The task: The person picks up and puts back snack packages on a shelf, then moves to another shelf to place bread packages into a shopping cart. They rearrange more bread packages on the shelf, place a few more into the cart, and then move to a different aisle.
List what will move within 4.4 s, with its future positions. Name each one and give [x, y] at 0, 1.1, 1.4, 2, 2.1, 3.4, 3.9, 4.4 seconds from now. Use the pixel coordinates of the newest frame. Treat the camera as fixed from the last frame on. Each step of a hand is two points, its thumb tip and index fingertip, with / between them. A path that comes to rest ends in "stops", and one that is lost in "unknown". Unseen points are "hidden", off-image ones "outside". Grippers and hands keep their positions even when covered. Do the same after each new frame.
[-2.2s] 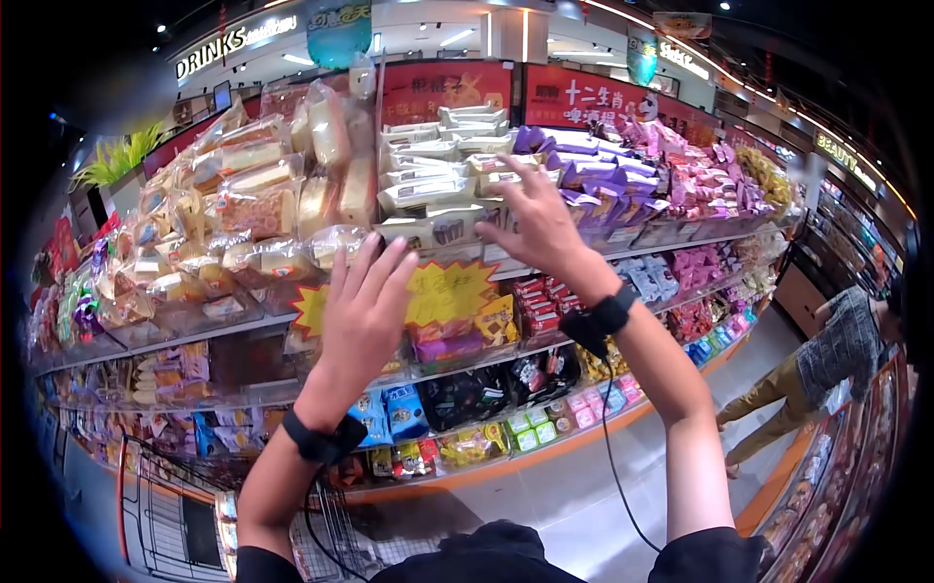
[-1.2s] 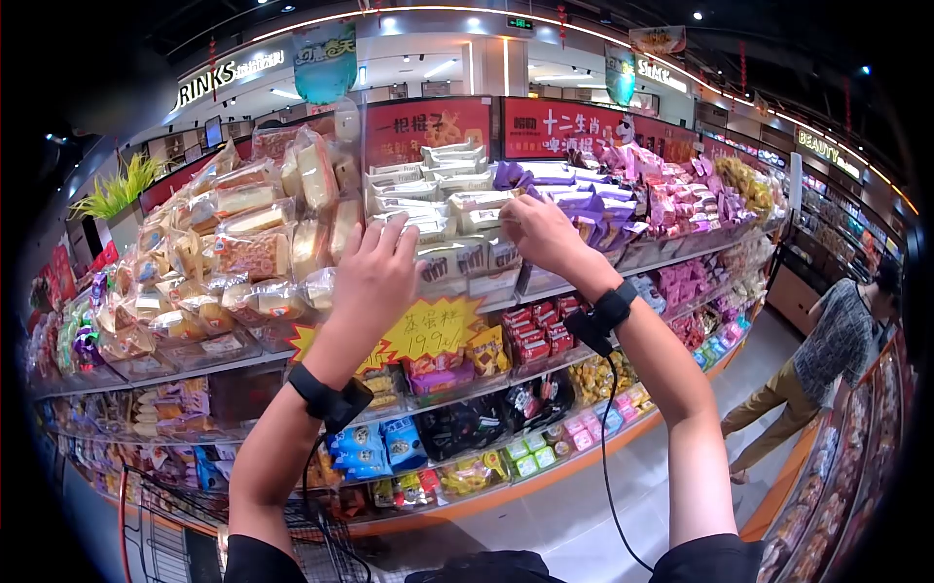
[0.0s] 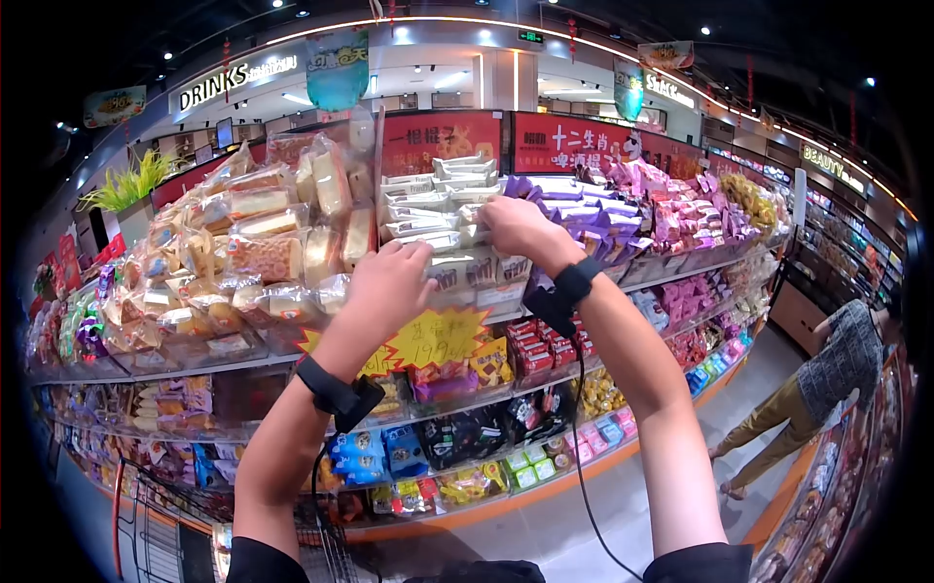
white snack packet: [473, 216] [495, 215] [495, 215] [495, 215] [495, 215] hidden hidden hidden
left hand: [429, 283]/[426, 252] [379, 307]/[380, 286] [364, 401]/[364, 384] [346, 519]/[328, 506] [354, 534]/[336, 522] outside [187, 572]/[173, 562] [171, 546]/[162, 536]
right hand: [496, 235]/[494, 230] [428, 259]/[430, 253] [409, 369]/[409, 359] [444, 472]/[444, 472] [445, 476]/[444, 476] [333, 547]/[337, 544] [290, 505]/[295, 505] [273, 513]/[278, 513]

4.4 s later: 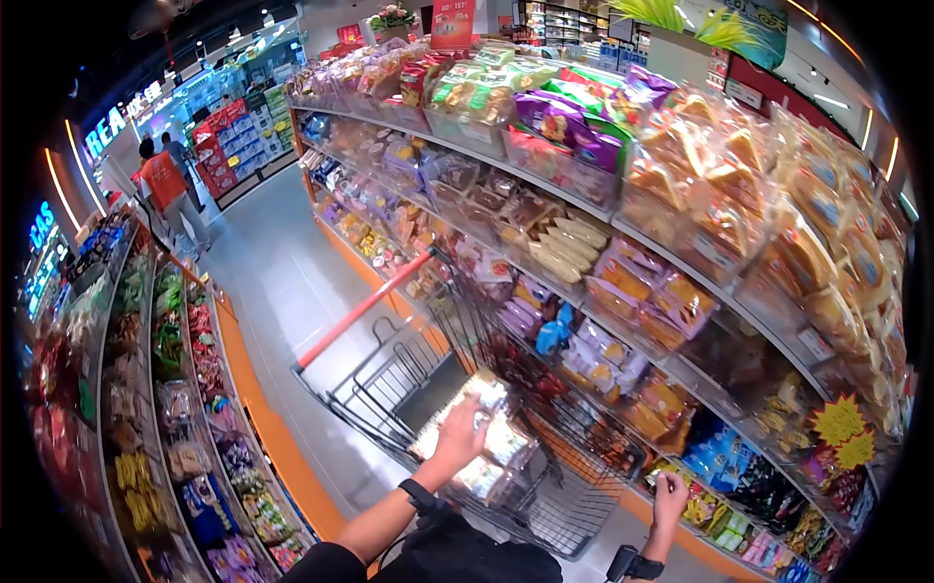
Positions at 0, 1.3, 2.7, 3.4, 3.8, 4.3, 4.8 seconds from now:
left hand: [484, 425]/[482, 408] [474, 383]/[473, 362] [596, 322]/[615, 291] [611, 297]/[619, 265] [604, 286]/[616, 257] [595, 306]/[607, 278] [505, 417]/[505, 390]
right hand: [662, 474]/[661, 475] [644, 331]/[663, 314] [667, 336]/[676, 322] [686, 320]/[711, 313] [681, 318]/[707, 309] [681, 331]/[711, 324] [617, 460]/[615, 457]

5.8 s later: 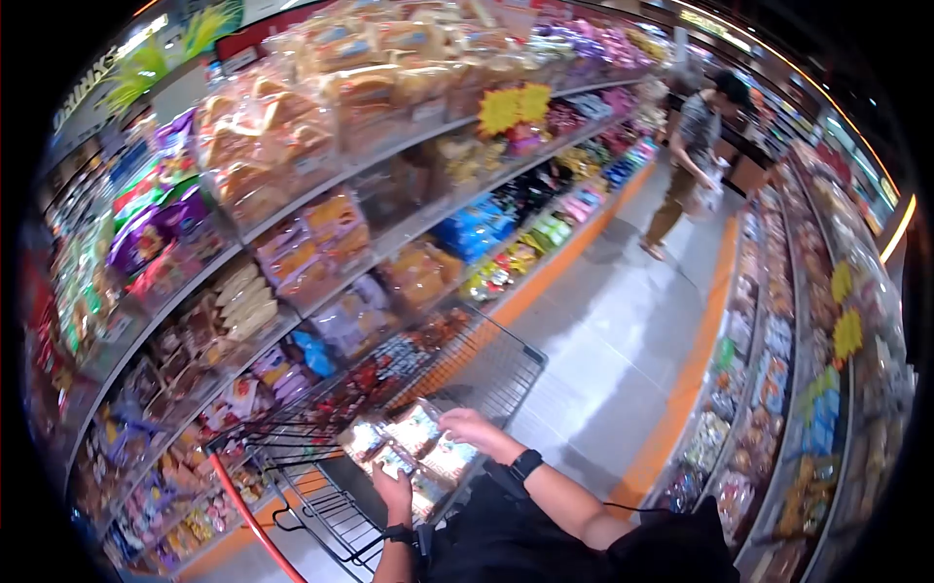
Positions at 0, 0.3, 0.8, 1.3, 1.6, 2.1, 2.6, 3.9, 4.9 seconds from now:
left hand: [401, 472]/[380, 461] [398, 481]/[366, 466] [380, 478]/[352, 465] [356, 477]/[324, 469] [344, 463]/[318, 455] [350, 410]/[347, 408] [363, 339]/[352, 328] [364, 340]/[343, 321] [362, 341]/[347, 336]
right hand: [441, 423]/[437, 422] [444, 425]/[439, 426] [424, 420]/[420, 421] [402, 418]/[399, 420] [402, 413]/[399, 416] [410, 374]/[415, 372] [379, 325]/[374, 306] [368, 319]/[368, 292] [367, 318]/[374, 286]

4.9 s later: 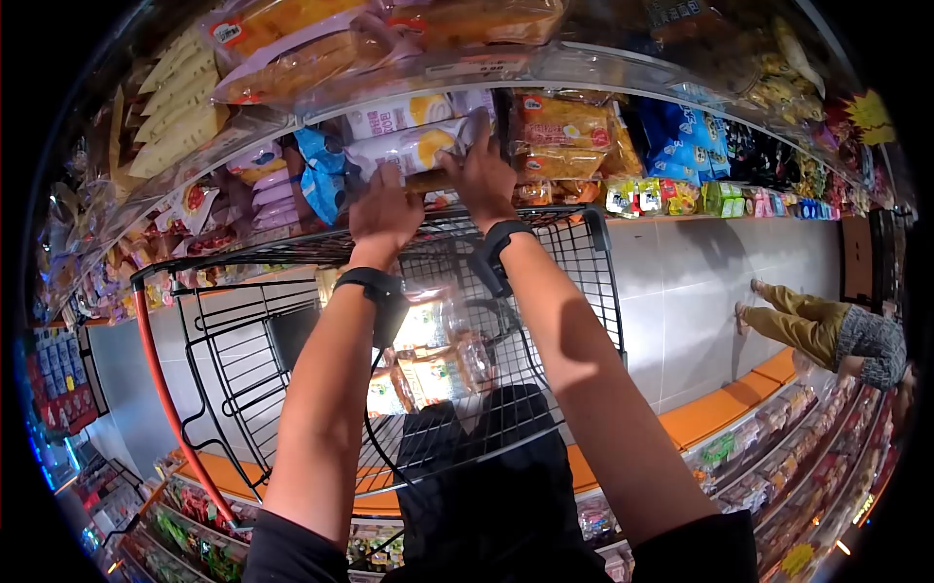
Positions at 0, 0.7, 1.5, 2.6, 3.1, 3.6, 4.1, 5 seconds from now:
left hand: [410, 192]/[391, 168] [412, 196]/[388, 153] [413, 202]/[402, 192] [413, 197]/[403, 193] [414, 197]/[403, 197] [416, 195]/[404, 194] [413, 193]/[400, 194] [335, 416]/[322, 401]
right hand: [440, 156]/[487, 111] [430, 164]/[436, 151] [419, 188]/[431, 180] [421, 173]/[438, 179] [428, 176]/[436, 173] [443, 162]/[447, 142] [445, 164]/[446, 140] unknown

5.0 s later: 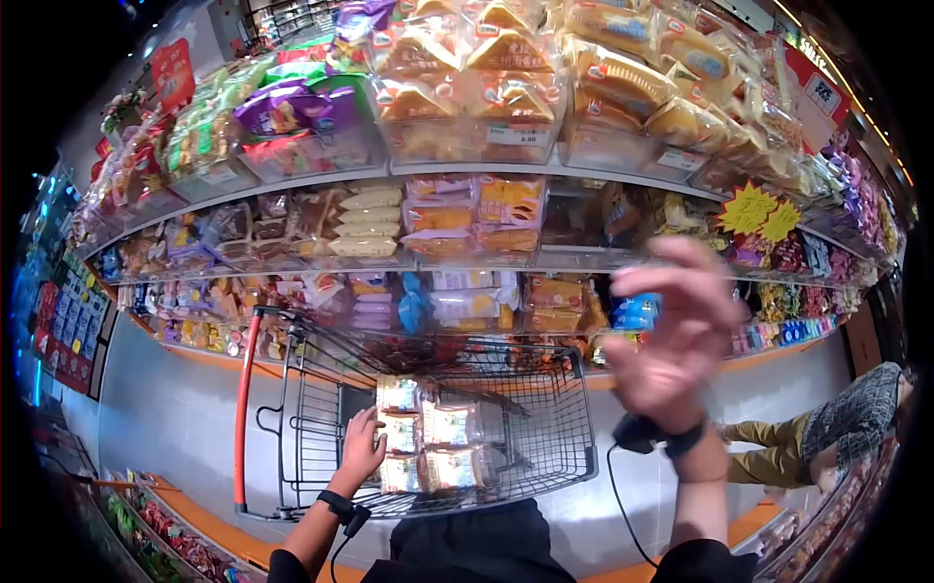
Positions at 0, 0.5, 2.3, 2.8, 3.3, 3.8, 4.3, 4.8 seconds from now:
left hand: [385, 437]/[381, 424] [308, 433]/[304, 424] unknown

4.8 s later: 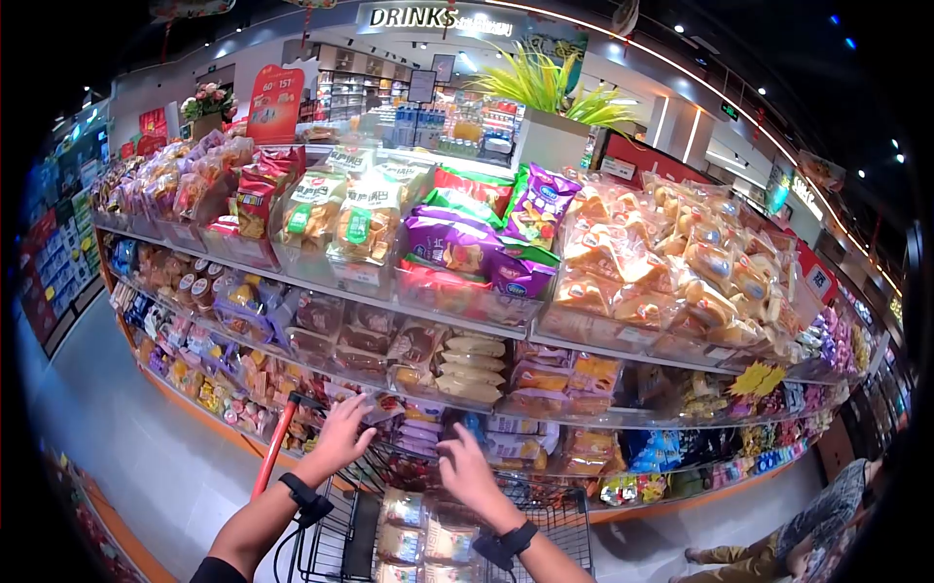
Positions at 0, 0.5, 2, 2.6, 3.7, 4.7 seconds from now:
left hand: [373, 434]/[369, 410] [438, 428]/[444, 389] [456, 430]/[460, 401] [456, 426]/[461, 396] [473, 427]/[487, 388] [447, 535]/[435, 505]
right hand: [443, 459]/[442, 445] [474, 436]/[478, 406] [514, 425]/[505, 396] [523, 422]/[507, 397] [527, 427]/[527, 394] [480, 537]/[478, 514]

